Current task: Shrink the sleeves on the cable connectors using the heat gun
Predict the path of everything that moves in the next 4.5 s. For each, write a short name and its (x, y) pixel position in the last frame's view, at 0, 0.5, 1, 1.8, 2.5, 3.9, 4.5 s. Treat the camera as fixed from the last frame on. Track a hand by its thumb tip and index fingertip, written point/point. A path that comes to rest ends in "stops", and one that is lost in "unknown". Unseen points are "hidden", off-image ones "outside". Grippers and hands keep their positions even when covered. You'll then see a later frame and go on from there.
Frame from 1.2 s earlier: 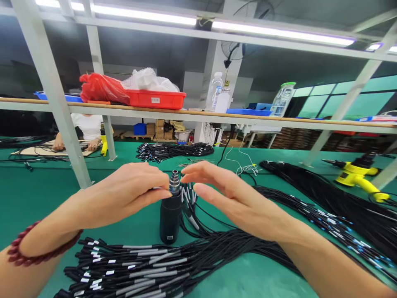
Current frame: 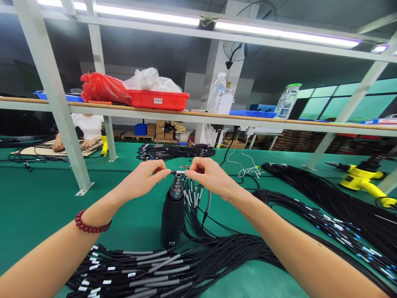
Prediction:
black cable with white label and grey sleeve: (180, 172) (180, 171) (180, 172) (178, 172) (178, 172) (187, 225) (191, 231)
left hand: (171, 169)/(162, 179) (171, 168)/(162, 178) (172, 168)/(161, 178) (171, 167)/(162, 179) (169, 164)/(161, 180) (171, 211)/(165, 236) (176, 217)/(168, 246)
right hand: (186, 172)/(195, 176) (187, 171)/(188, 179) (188, 173)/(189, 178) (188, 171)/(188, 178) (190, 171)/(190, 181) (206, 225)/(200, 231) (206, 231)/(210, 244)

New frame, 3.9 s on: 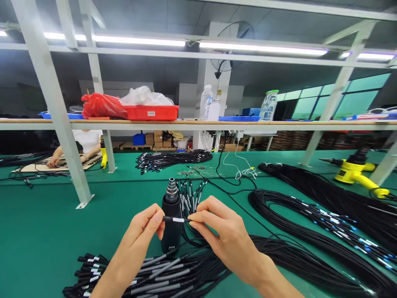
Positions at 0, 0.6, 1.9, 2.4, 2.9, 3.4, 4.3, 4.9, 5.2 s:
black cable with white label and grey sleeve: (178, 220) (181, 225) (173, 180) (171, 176) (172, 175) (171, 177) (171, 178) (180, 229) (186, 240)
left hand: (163, 209)/(159, 232) (168, 214)/(163, 241) (163, 170)/(152, 195) (164, 170)/(155, 186) (165, 174)/(159, 180) (165, 170)/(155, 187) (164, 173)/(157, 188) (169, 220)/(162, 241) (174, 229)/(165, 255)
right hand: (193, 218)/(189, 224) (195, 224)/(198, 235) (182, 174)/(188, 190) (178, 171)/(184, 184) (180, 173)/(182, 184) (180, 172)/(182, 185) (181, 176)/(182, 189) (193, 226)/(191, 234) (203, 240)/(195, 242)

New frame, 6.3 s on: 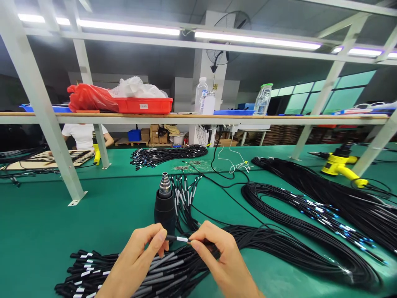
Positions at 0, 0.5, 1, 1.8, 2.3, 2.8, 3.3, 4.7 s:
black cable with white label and grey sleeve: (182, 239) (179, 239) (180, 239) (174, 238) (211, 172) hidden hidden hidden
black cable with white label and grey sleeve: hidden hidden hidden hidden hidden (145, 251) (160, 244) (165, 215)
left hand: (167, 229)/(163, 254) (167, 230)/(160, 250) (166, 231)/(158, 254) (159, 227)/(153, 255) (139, 217)/(133, 234) (137, 256)/(143, 251) (149, 256)/(153, 250) (152, 215)/(152, 224)
right hand: (192, 237)/(191, 250) (193, 238)/(188, 244) (194, 239)/(189, 244) (193, 240)/(183, 241) (209, 172)/(203, 172) (190, 219)/(186, 218) (182, 230)/(181, 238) (179, 213)/(182, 223)

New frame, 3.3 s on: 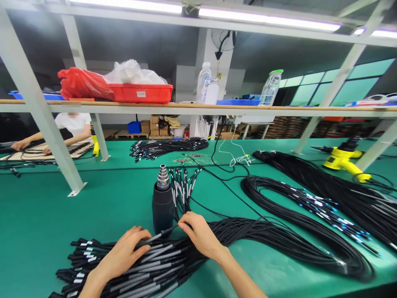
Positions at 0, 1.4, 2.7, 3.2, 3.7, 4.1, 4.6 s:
black cable with white label and grey sleeve: (158, 235) (161, 209) (163, 166) (163, 163) stops
left hand: (147, 246)/(151, 240) (147, 210)/(147, 219) (150, 165)/(140, 179) (153, 161)/(144, 173) (153, 162)/(148, 170) stops
right hand: (180, 222)/(179, 230) (176, 208)/(179, 218) (170, 165)/(175, 171) (170, 161)/(174, 168) (170, 162)/(174, 167) (172, 160)/(172, 169) (173, 162)/(171, 168)

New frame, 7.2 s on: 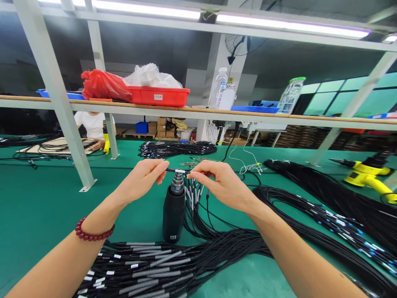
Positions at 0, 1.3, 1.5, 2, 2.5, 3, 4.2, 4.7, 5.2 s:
black cable with white label and grey sleeve: (180, 171) (192, 232) (198, 245) (203, 254) (200, 261) (194, 266) hidden hidden hidden
black cable with white label and grey sleeve: hidden hidden hidden hidden hidden hidden (147, 244) (156, 243) (180, 241)
left hand: (169, 161)/(162, 181) (182, 222)/(171, 248) (185, 233)/(176, 257) (194, 247)/(182, 268) (189, 252)/(183, 262) (181, 247)/(174, 266) (138, 243)/(139, 242) unknown
right hand: (191, 172)/(188, 179) (206, 233)/(203, 239) (212, 248)/(207, 251) (215, 254)/(211, 256) (215, 266)/(211, 276) (217, 274)/(219, 285) (222, 216)/(221, 210) (251, 224)/(245, 216) (242, 236)/(224, 215)

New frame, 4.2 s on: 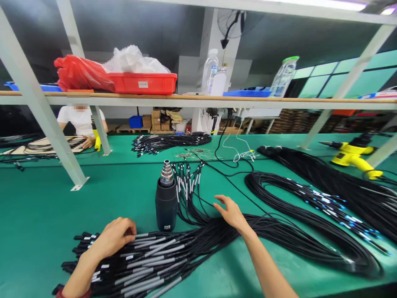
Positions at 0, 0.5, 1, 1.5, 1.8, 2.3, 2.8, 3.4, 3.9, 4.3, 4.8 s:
black cable with white label and grey sleeve: (141, 236) (146, 235) (160, 234) (170, 171) (167, 168) (167, 160) (167, 159) (167, 159) (167, 160) (165, 160) (164, 158)
right hand: (216, 204)/(214, 198) (242, 209)/(236, 202) (224, 223)/(207, 203) (191, 169)/(193, 177) (178, 165)/(186, 172) (175, 159)/(183, 165) (174, 159)/(180, 163) (176, 159)/(177, 167) (176, 160)/(176, 166) (175, 158)/(176, 168) (174, 159)/(174, 165)

